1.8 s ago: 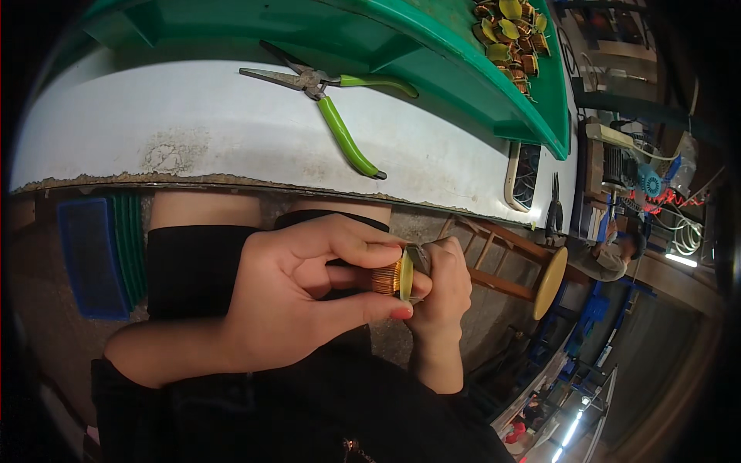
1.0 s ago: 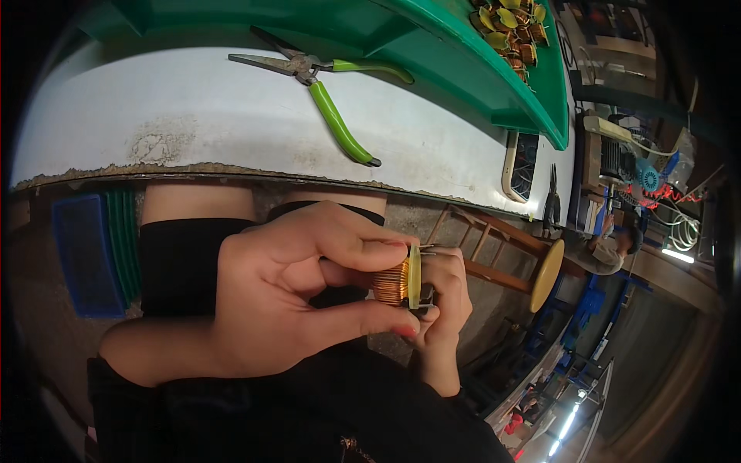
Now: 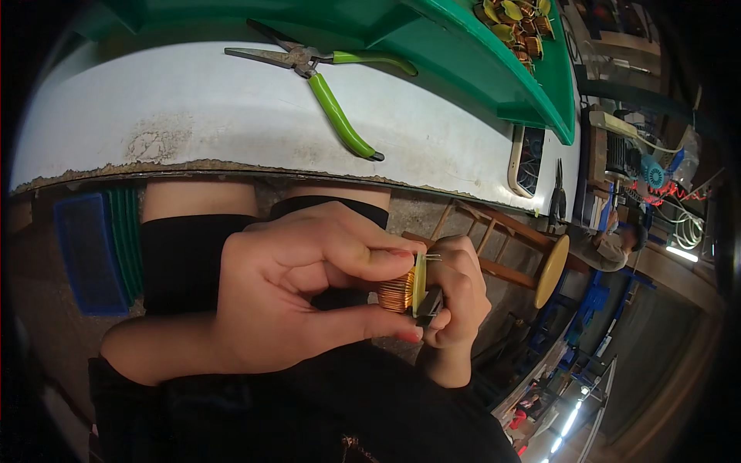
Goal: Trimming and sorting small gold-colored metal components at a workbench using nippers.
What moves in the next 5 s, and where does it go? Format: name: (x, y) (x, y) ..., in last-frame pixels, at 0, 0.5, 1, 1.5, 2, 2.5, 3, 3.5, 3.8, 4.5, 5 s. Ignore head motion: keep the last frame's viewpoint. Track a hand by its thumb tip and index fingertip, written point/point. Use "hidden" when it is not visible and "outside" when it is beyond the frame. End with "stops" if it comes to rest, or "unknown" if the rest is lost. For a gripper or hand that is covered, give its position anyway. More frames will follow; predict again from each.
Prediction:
dark needle-nose pliers: (432, 304) (435, 304) (488, 261) (438, 238) (409, 229) (401, 225) (417, 216) (398, 226) (405, 257) (478, 293) (441, 271)
copper coil with yellow base: (406, 287) (409, 291) outside hidden hidden hidden hidden hidden hidden hidden hidden
copper coil with yellow base: hidden hidden hidden hidden hidden hidden hidden outside (612, 132) (432, 234) (411, 254)
copper coil with yellow base: hidden hidden hidden hidden hidden hidden hidden hidden (557, 68) (348, 226) (344, 240)
right hand: (414, 315)/(414, 275) (408, 318)/(418, 276) (498, 266)/(451, 263) (450, 249)/(416, 252) (410, 244)/(405, 240) (403, 242)/(401, 236) (412, 231)/(392, 226) (401, 244)/(389, 244) (405, 256)/(383, 260) (483, 311)/(431, 323) (429, 288)/(433, 276)

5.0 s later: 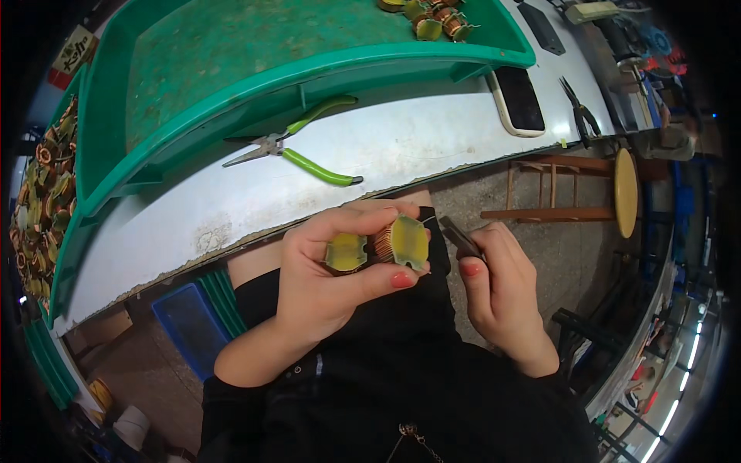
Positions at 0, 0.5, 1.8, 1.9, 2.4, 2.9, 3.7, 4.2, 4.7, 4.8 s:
dark needle-nose pliers: (467, 244) (447, 242) (471, 223) (473, 221) (446, 243) (438, 242) (479, 229) (446, 258) (434, 262) (436, 263)
copper coil with yellow base: (403, 243) (415, 258) (408, 238) (406, 238) (417, 253) (417, 251) (401, 234) (410, 244) (407, 250) (410, 251)
copper coil with yellow base: (345, 252) (357, 259) (362, 243) (361, 242) (370, 248) (374, 252) (358, 252) (365, 259) stops
left hand: (408, 289)/(396, 219) (410, 302)/(401, 237) (409, 268)/(397, 210) (401, 264)/(397, 210) (392, 247)/(416, 221) (418, 272)/(423, 231) (407, 265)/(397, 208) (417, 276)/(404, 223) (413, 286)/(399, 237) (414, 287)/(401, 238)
right hand: (459, 263)/(462, 251) (444, 261)/(452, 245) (456, 248)/(463, 241) (456, 246)/(463, 237) (437, 255)/(448, 236) (428, 256)/(452, 245) (455, 250)/(458, 242) (437, 268)/(451, 246) (426, 267)/(452, 252) (428, 266)/(458, 257)

